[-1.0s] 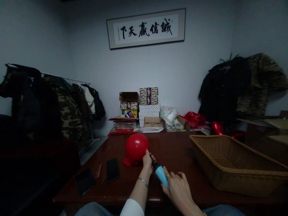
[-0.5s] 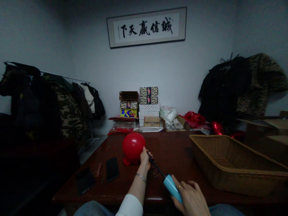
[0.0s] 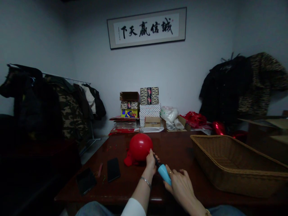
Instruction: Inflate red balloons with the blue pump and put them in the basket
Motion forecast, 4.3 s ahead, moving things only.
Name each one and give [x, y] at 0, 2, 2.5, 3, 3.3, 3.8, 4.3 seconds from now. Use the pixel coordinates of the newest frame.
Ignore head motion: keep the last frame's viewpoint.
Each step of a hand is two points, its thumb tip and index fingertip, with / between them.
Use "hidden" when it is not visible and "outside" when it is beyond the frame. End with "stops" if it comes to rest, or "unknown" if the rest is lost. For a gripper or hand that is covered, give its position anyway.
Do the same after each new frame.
blue hand pump: [165, 175] [166, 181] [173, 188] [162, 172] [164, 176] [173, 189] [165, 176]
right hand: [169, 181]/[166, 168] [172, 190]/[168, 174] [178, 196]/[174, 178] [165, 177]/[164, 163] [167, 182]/[165, 168] [179, 199]/[175, 181] [168, 181]/[166, 168]

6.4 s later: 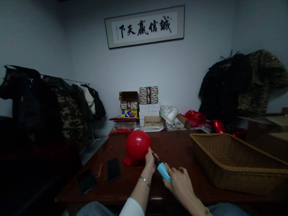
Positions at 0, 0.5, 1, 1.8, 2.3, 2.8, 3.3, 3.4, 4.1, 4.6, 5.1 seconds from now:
blue hand pump: [164, 173] [168, 180] [169, 180] [168, 182] [173, 186] [163, 173] [170, 183] [172, 184] [163, 174] [163, 172] [171, 177]
right hand: [168, 179]/[166, 165] [173, 189]/[169, 172] [175, 189]/[171, 173] [174, 191]/[170, 174] [178, 196]/[173, 178] [167, 180]/[165, 166] [176, 193]/[172, 175] [178, 196]/[174, 177] [168, 181]/[165, 168] [168, 181]/[165, 167] [176, 187]/[172, 172]

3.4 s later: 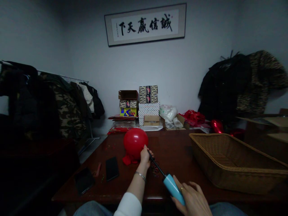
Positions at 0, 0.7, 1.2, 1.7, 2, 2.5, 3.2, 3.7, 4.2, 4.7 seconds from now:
red balloon: [136, 143] [137, 144] [139, 144] [138, 144] [136, 144] [139, 144] [145, 145] [167, 151] [153, 160] [149, 160]
blue hand pump: [171, 185] [163, 175] [163, 175] [171, 180] [178, 171] [182, 164] [184, 171] stops
left hand: [145, 143]/[148, 149] [148, 147]/[151, 153] [150, 149]/[152, 153] [146, 147]/[147, 151] [146, 148]/[147, 152] [147, 150]/[148, 154] [151, 147]/[152, 153] [156, 155]/[152, 163] [150, 148]/[149, 145] [150, 143]/[149, 140]
right hand: [176, 195]/[173, 176] [167, 181]/[164, 168] [166, 181]/[164, 167] [174, 187]/[171, 172] [181, 175]/[181, 166] [183, 169]/[184, 162] [163, 158]/[162, 144] [157, 159]/[154, 146] [154, 158]/[155, 142] [149, 154]/[152, 139]

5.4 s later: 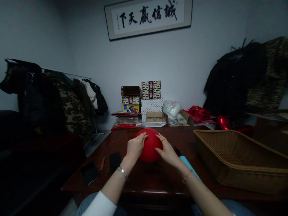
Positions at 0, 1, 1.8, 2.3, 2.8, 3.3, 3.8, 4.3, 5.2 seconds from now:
red balloon: [149, 145] [145, 167] [134, 164] [135, 166] [137, 166] [141, 166] [142, 166] stops
thin rubber band: hidden hidden hidden hidden [154, 152] [148, 146] [151, 148] stops
left hand: [147, 138]/[147, 134] [149, 150]/[151, 148] [134, 150]/[137, 147] [134, 150]/[137, 148] [139, 149]/[141, 147] [146, 149]/[147, 146] [147, 150]/[149, 148] [149, 150]/[150, 148] [149, 152]/[151, 152]
right hand: [154, 150]/[156, 133] [158, 154]/[157, 147] [152, 161]/[150, 159] [151, 158]/[147, 158] [156, 151]/[154, 152] [150, 146]/[148, 146] [154, 148]/[152, 149] [153, 148]/[151, 147] unknown

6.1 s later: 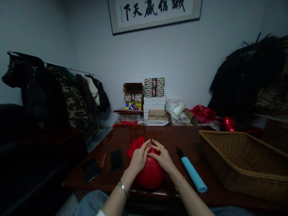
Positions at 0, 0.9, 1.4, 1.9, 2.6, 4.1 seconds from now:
red balloon: [150, 168] [153, 166] [153, 167] [157, 167] [167, 161] [158, 163]
left hand: [148, 148]/[151, 140] [148, 153]/[154, 150] [152, 154]/[155, 149] [149, 156]/[153, 152] [149, 155]/[151, 153] [140, 151]/[138, 154]
right hand: [149, 154]/[149, 145] [150, 154]/[150, 159] [152, 155]/[151, 158] [153, 153]/[151, 155] [152, 154]/[149, 155] [152, 155]/[148, 154]

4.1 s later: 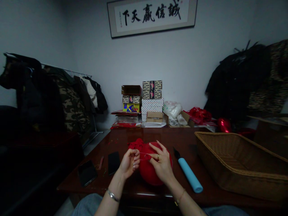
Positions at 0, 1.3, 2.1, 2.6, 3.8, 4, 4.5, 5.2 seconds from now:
red balloon: [155, 164] [148, 178] [151, 177] [150, 177] [152, 174] [153, 173] [152, 173] [158, 169]
thin rubber band: [143, 156] [149, 159] [151, 157] [151, 155] [147, 152] hidden hidden hidden
left hand: [138, 152]/[136, 155] [150, 164]/[152, 151] [149, 160]/[153, 160] [150, 160]/[152, 159] [148, 153]/[149, 150] [150, 154]/[150, 149] [146, 162]/[149, 157] [144, 160]/[146, 159]
right hand: [150, 156]/[146, 155] [147, 157]/[148, 165] [154, 156]/[151, 146] [155, 155]/[152, 155] [151, 154]/[151, 147] [147, 159]/[146, 155] [148, 158]/[148, 159] [149, 161]/[147, 162]

